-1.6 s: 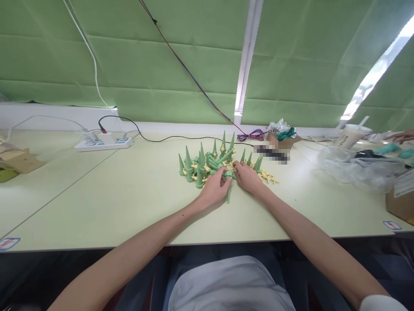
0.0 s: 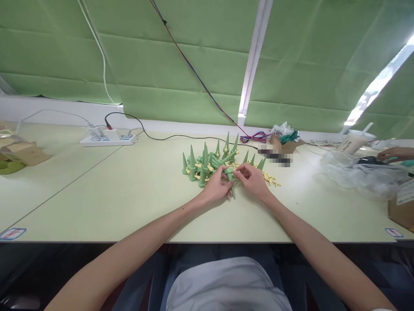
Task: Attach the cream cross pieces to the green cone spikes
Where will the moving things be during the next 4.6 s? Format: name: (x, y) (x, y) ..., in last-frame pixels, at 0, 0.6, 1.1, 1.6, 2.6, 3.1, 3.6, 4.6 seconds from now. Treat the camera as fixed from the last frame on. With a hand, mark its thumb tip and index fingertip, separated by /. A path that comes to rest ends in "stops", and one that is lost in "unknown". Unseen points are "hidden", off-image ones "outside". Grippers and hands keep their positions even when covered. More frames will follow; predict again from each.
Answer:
green cone spike: (231, 181) (231, 179) (231, 180) (232, 184) (231, 180) (231, 173) (230, 169) (233, 170)
left hand: (236, 181)/(231, 171) (236, 179)/(232, 170) (235, 179)/(233, 171) (234, 181)/(233, 173) (234, 178)/(234, 169) (237, 178)/(234, 162) (226, 164)/(231, 175) (236, 176)/(236, 172)
right hand: (234, 172)/(237, 173) (235, 171)/(238, 175) (234, 171)/(239, 178) (234, 172)/(242, 182) (235, 170)/(242, 183) (238, 166)/(240, 179) (238, 169)/(239, 176) (238, 169)/(245, 180)

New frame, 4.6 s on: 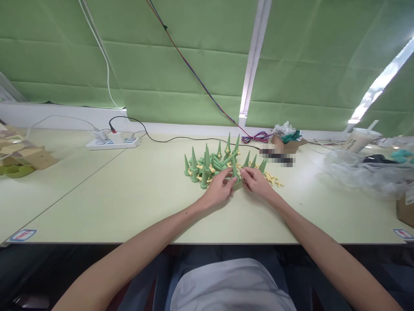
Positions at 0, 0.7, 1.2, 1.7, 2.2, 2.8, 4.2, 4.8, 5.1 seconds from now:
green cone spike: (235, 171) (235, 168) (235, 180) (235, 181) (236, 168) (233, 178) (234, 169) (234, 177) (236, 179)
left hand: (238, 177)/(238, 173) (232, 166)/(235, 183) (236, 170)/(234, 182) (238, 175)/(233, 181) (235, 171)/(235, 174) (232, 168)/(234, 177) (236, 177)/(236, 173) (235, 170)/(234, 183) (237, 172)/(236, 183)
right hand: (240, 169)/(247, 181) (242, 166)/(245, 176) (239, 173)/(242, 180) (239, 171)/(247, 181) (243, 165)/(246, 175) (239, 174)/(238, 179) (239, 169)/(246, 180) (239, 170)/(239, 175) (239, 171)/(239, 176)

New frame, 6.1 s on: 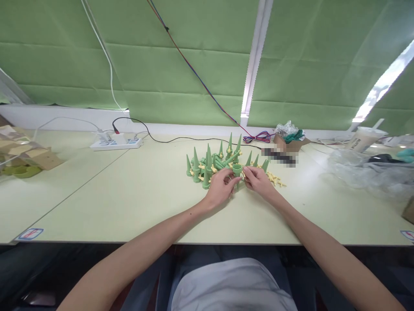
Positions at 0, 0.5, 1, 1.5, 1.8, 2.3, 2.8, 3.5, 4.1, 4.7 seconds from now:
green cone spike: (237, 174) (235, 175) (236, 178) (237, 174) (238, 173) (238, 168) (239, 177) stops
left hand: (243, 177)/(235, 183) (232, 166)/(236, 180) (236, 171)/(238, 181) (240, 178)/(235, 183) (239, 176)/(239, 179) (237, 172)/(235, 178) (238, 171)/(237, 185) (243, 179)/(239, 185) stops
right hand: (243, 167)/(250, 178) (241, 171)/(241, 178) (241, 173)/(243, 181) (241, 171)/(249, 182) (241, 169)/(249, 181) (244, 166)/(247, 175) (242, 170)/(244, 177) (243, 170)/(250, 180) stops

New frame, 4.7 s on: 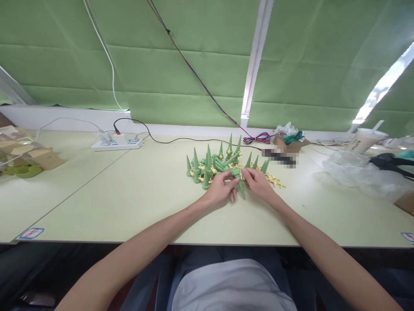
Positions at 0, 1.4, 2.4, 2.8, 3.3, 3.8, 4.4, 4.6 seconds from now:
left hand: (243, 179)/(239, 183) (242, 176)/(243, 170) (244, 181)/(245, 175) (244, 181)/(245, 176) (243, 177)/(244, 180) (239, 175)/(240, 183) (245, 185)/(236, 173) (245, 189)/(236, 173)

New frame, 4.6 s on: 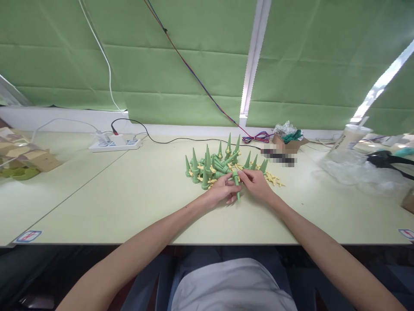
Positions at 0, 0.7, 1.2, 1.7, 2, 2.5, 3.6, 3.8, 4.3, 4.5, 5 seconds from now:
left hand: (244, 188)/(236, 172) (244, 189)/(238, 172) (241, 190)/(232, 171) (240, 191)/(236, 173) (241, 192)/(236, 173) (240, 188)/(236, 167) (239, 185)/(239, 176) (239, 185)/(240, 178) stops
right hand: (238, 172)/(245, 184) (237, 173)/(246, 184) (235, 181)/(243, 184) (236, 183)/(242, 184) (236, 184)/(242, 184) (240, 169)/(243, 180) (240, 174)/(235, 165) (238, 173)/(234, 165) (236, 173)/(233, 165) (236, 172)/(232, 167) (239, 172)/(235, 169)

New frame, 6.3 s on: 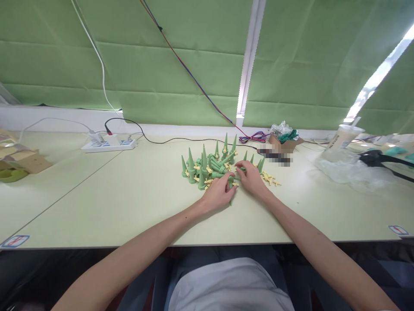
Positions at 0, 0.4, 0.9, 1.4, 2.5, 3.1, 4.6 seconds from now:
cream cross piece: (236, 185) (236, 185) (236, 187) (235, 186) (235, 186) (235, 185) (232, 173)
left hand: (236, 187)/(237, 179) (233, 181)/(234, 179) (235, 182)/(231, 190) (231, 178)/(230, 187) (230, 178)/(232, 181) (234, 187)/(233, 178) (232, 178)/(227, 166)
right hand: (238, 168)/(235, 167) (236, 167)/(233, 170) (231, 173)/(230, 175) (232, 173)/(231, 174) (235, 170)/(235, 174) (236, 169)/(236, 173) (240, 169)/(242, 174)

